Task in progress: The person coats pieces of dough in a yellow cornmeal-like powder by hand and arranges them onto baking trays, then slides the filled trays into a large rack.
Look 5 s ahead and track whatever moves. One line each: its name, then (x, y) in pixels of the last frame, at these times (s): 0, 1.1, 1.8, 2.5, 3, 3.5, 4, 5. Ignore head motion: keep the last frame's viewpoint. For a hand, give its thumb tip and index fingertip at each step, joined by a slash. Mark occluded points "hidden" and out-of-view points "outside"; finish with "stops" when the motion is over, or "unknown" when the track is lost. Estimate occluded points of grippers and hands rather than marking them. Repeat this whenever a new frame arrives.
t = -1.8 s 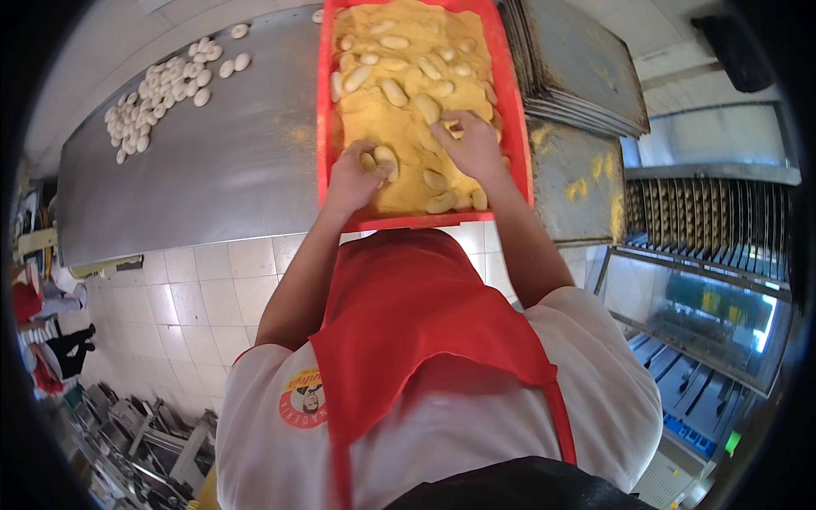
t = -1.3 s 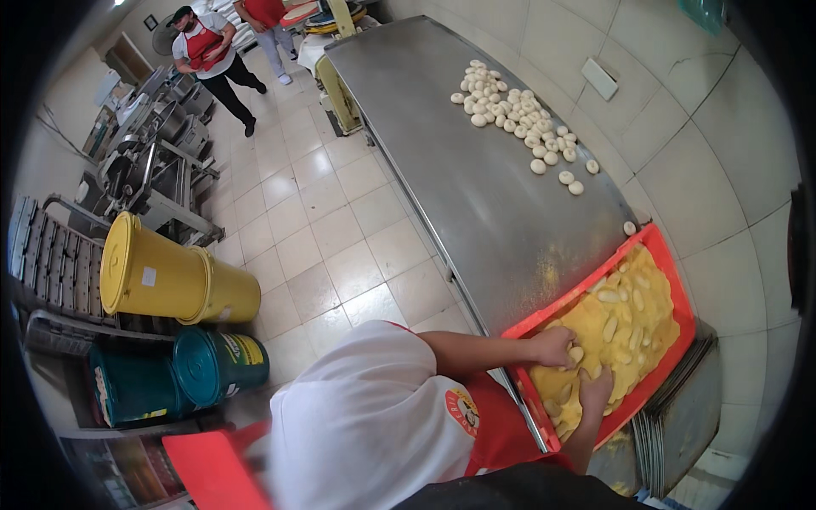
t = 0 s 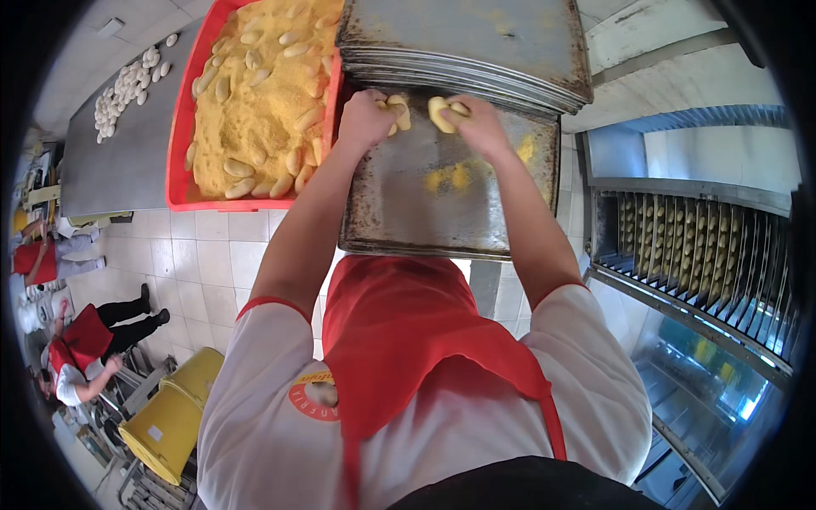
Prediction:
handful of oval dough pieces: (396, 113) (448, 124) (431, 115) stops
handful of oval dough pieces: (445, 113) (501, 129) (525, 129) (519, 130) (511, 127) stops
handful of oval dough pieces: hidden hidden hidden hidden hidden hidden (206, 95) (192, 134)
handful of oval dough pieces: hidden hidden hidden hidden hidden hidden (275, 70) (279, 116)
left hand: (402, 109)/(386, 101) (470, 110)/(459, 95) (353, 165)/(357, 156) (203, 190)/(205, 178) (236, 111)/(214, 65) (249, 35)/(257, 45) (215, 107)/(223, 87) (201, 136)/(209, 123)
right hand: (442, 110)/(448, 103) (485, 131)/(499, 120) (519, 132)/(530, 124) (504, 138)/(502, 127) (256, 113)/(240, 77) (266, 35)/(297, 22) (260, 88)/(272, 76) (275, 123)/(272, 104)

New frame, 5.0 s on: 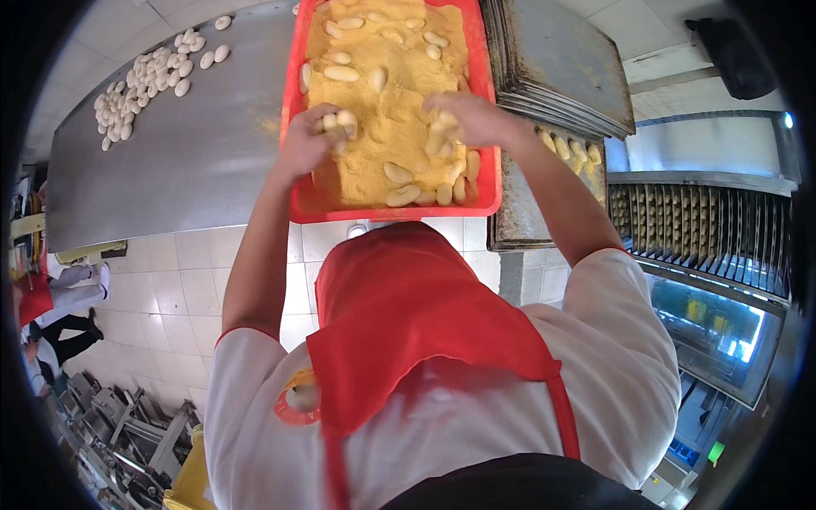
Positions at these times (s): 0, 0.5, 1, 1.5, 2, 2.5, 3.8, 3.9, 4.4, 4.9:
handful of oval dough pieces: (338, 125) (376, 156) (505, 167) (548, 174) stops
handful of oval dough pieces: (442, 126) (443, 130) (543, 173) (580, 176) (587, 178) (601, 179) hidden hidden hidden hidden
left hand: (348, 129)/(349, 117) (382, 134)/(384, 126) (511, 164)/(495, 151) (551, 176)/(549, 164) (552, 178)/(545, 169) (561, 174)/(560, 167) (345, 142)/(328, 111) (351, 143)/(329, 104) (373, 150)/(356, 99) (384, 113)/(376, 83)
right hand: (440, 132)/(429, 112) (437, 141)/(443, 130) (537, 177)/(539, 166) (573, 180)/(572, 168) (583, 181)/(587, 172) (592, 177)/(592, 172) (382, 150)/(367, 110) (397, 142)/(383, 99) (412, 127)/(428, 101) (389, 113)/(412, 83)

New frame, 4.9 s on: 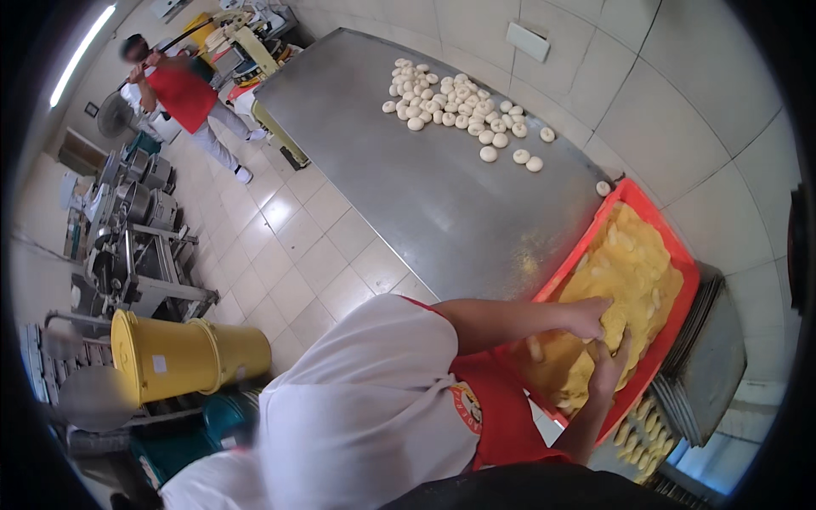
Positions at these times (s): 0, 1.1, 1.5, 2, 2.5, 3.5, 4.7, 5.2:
handful of oval dough pieces: hidden (555, 323) (559, 329) (575, 308) (603, 366) (550, 362) (605, 465) (616, 470)
handful of oval dough pieces: hidden (604, 369) (606, 365) (603, 391) (609, 410) (622, 433) (637, 496) (636, 491)
left hand: (597, 336)/(607, 306) (549, 336)/(549, 324) (549, 337)/(562, 329) (568, 326)/(584, 303) (608, 364)/(607, 353) (565, 357)/(564, 338) (609, 470)/(610, 453) (619, 465)/(616, 461)
right hand: (599, 339)/(624, 325) (588, 368)/(605, 360) (593, 356)/(603, 356) (590, 387)/(610, 369) (604, 404)/(618, 398) (607, 415)/(621, 405) (625, 486)/(634, 476) (625, 483)/(633, 480)

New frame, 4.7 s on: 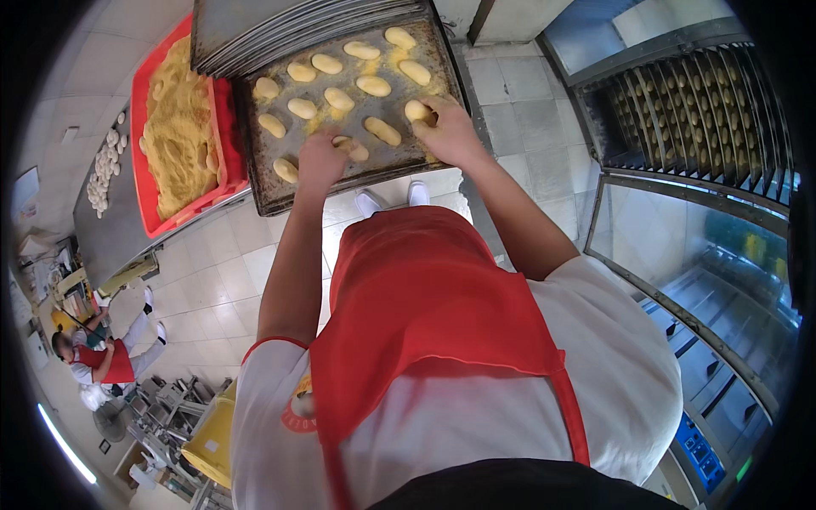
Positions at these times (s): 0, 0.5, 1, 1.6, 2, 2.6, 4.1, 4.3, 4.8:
metal baking tray: (351, 112) (351, 112) (351, 112) (335, 111) (339, 113) (338, 126) (592, 137) stops
handful of oval dough pieces: (347, 148) (386, 130) (316, 157) stops
handful of oval dough pieces: (420, 113) (420, 112) (378, 130) (390, 144) stops
left hand: (359, 144)/(342, 133) (382, 123)/(378, 125) (278, 106)/(268, 101) (287, 201)/(261, 191) (272, 189)/(265, 178) (266, 204)/(268, 182) (528, 113)/(527, 107) (539, 112)/(537, 105) (551, 96)/(550, 90)
right hand: (411, 125)/(416, 104) (425, 121)/(438, 106) (392, 131)/(393, 122) (482, 138)/(490, 127) (496, 126)/(498, 125) (497, 168)/(496, 148) (582, 182)/(584, 177) (579, 182)/(581, 177) (575, 171)/(571, 172)

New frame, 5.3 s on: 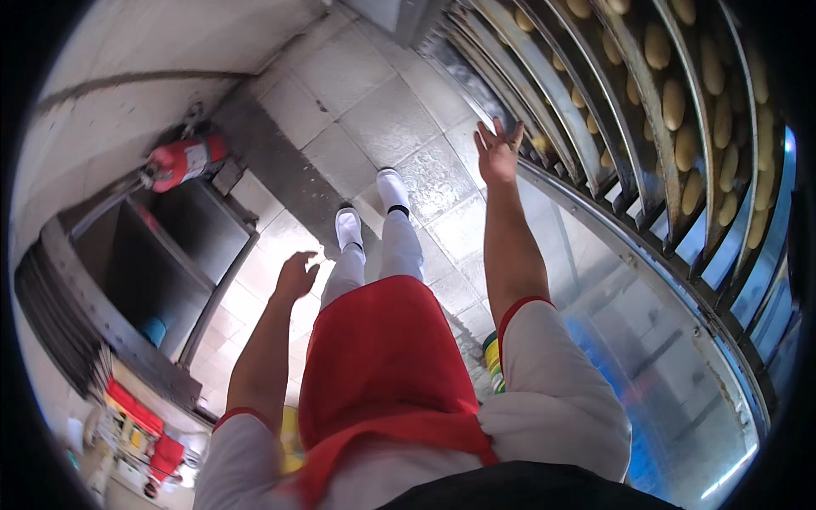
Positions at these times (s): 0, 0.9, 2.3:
left hand: (318, 266)/(315, 253) (217, 414)/(219, 402) (100, 415)/(83, 400)
right hand: (486, 134)/(520, 126) (180, 283)/(170, 271) (92, 409)/(87, 384)

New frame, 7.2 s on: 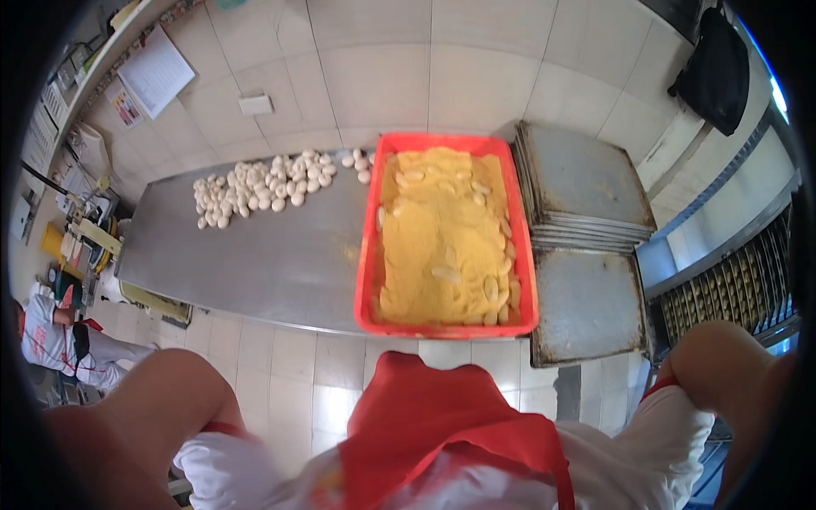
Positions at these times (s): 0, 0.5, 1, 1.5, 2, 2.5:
handful of oval dough pieces: hidden hidden hidden hidden (419, 171) (422, 256)
handful of oval dough pieces: hidden hidden hidden hidden (445, 168) (466, 240)

